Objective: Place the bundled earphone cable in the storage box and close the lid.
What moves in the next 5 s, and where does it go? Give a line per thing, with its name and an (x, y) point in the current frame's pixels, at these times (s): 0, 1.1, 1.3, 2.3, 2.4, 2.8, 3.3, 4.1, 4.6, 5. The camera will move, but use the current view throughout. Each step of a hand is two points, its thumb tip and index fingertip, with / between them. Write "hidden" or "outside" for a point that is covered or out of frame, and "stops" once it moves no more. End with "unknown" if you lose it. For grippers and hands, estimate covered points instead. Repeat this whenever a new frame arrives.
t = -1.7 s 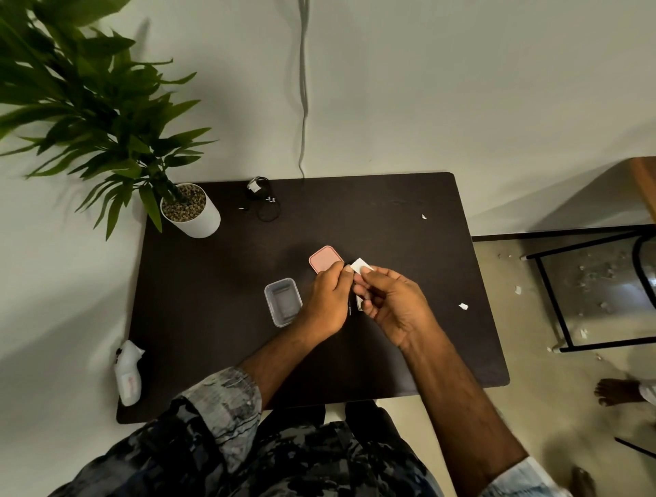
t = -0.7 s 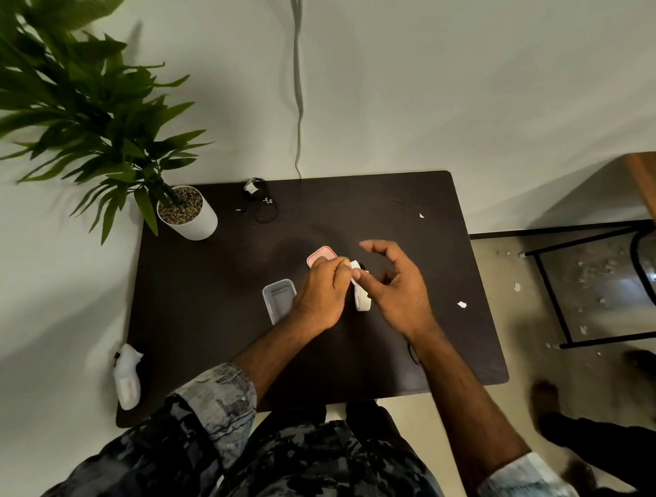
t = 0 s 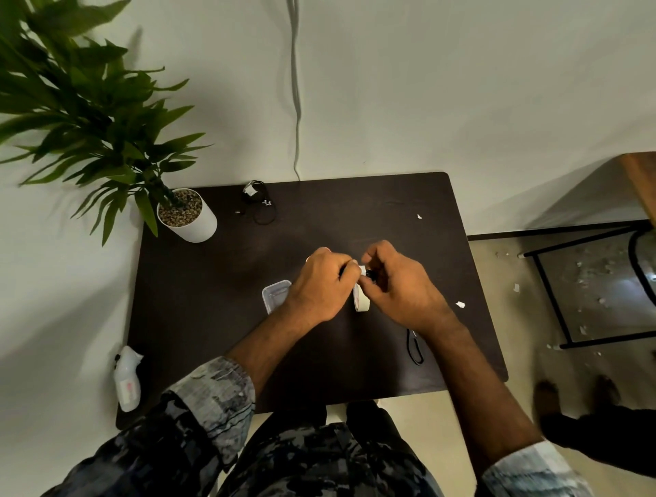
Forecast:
black earphone cable bundle with white tape: (363, 274) (366, 277) (365, 278) (361, 292) (362, 290) (358, 292) (352, 286) (296, 309) (278, 298) (278, 296)
clear plastic storage box: (277, 298) (277, 298) (277, 298) (277, 298) (277, 298) (277, 298) (277, 298) (277, 298) (271, 295) (269, 286)
left hand: (353, 262)/(346, 287) (359, 261)/(350, 270) (360, 262)/(355, 263) (361, 270)/(367, 290) (360, 268)/(365, 286) (352, 270)/(362, 284) (330, 280)/(355, 291) (288, 294)/(292, 306) (268, 297)/(273, 296) (277, 291)/(280, 287)
right hand: (360, 280)/(364, 263) (370, 265)/(364, 270) (369, 271)/(367, 270) (372, 277)/(371, 275) (372, 274)/(371, 272) (365, 272)/(364, 272) (367, 281)/(364, 275) (304, 308)/(305, 303) (294, 298)/(293, 295) (286, 300)/(288, 298)

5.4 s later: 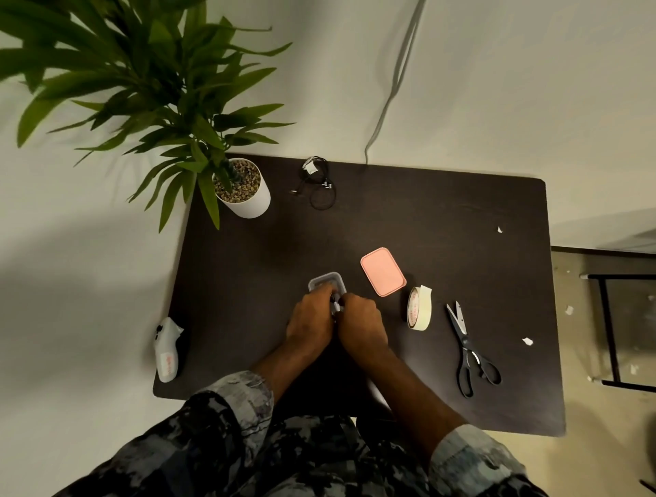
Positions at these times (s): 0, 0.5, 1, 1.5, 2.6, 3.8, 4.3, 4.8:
clear plastic storage box: (329, 291) (329, 300) (330, 298) (339, 314) hidden hidden hidden hidden
pink plastic lid: (382, 272) (382, 272) (386, 286) (390, 296) (348, 320) (352, 323) (351, 321) (356, 311)
left hand: (328, 308)/(334, 292) (321, 307)/(321, 301) (332, 319)/(307, 284) (332, 329)/(323, 299) (332, 315)/(326, 296) (342, 321)/(330, 298) (350, 352)/(328, 299) (352, 340)/(338, 296)
right hand: (339, 311)/(339, 304) (357, 300)/(356, 300) (372, 314)/(378, 300) (381, 324)/(386, 310) (371, 327)/(370, 328) (363, 329)/(364, 292) (399, 312)/(415, 301) (436, 306)/(437, 287)

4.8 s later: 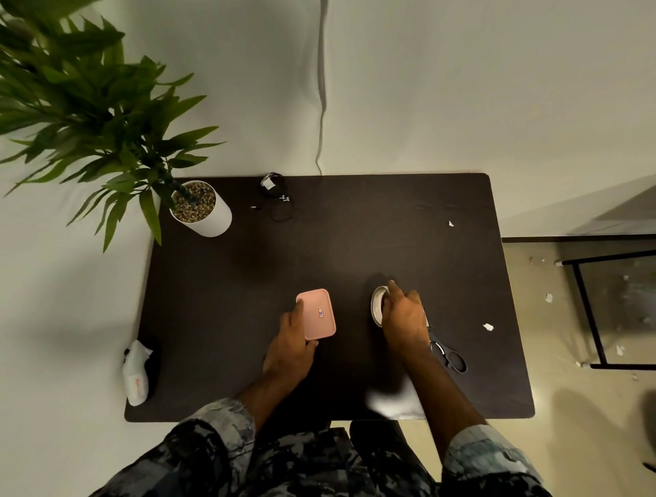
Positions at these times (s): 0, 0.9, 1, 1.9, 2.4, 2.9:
pink plastic lid: (316, 314) (339, 279) (340, 279) (342, 285) stops
roll of masking tape: (382, 305) (463, 272) stops
black-handled scissors: (441, 346) (441, 346) (441, 346) (423, 295) stops
left hand: (315, 342)/(297, 301) (329, 309)/(329, 276) (335, 309)/(336, 279) (339, 314)/(336, 295) (344, 318)/(342, 296) (349, 315)/(340, 290)
right hand: (393, 301)/(394, 283) (462, 290)/(462, 300) (441, 302)/(449, 312) (415, 309)/(434, 300) (427, 316)/(430, 306) (419, 310)/(436, 302)

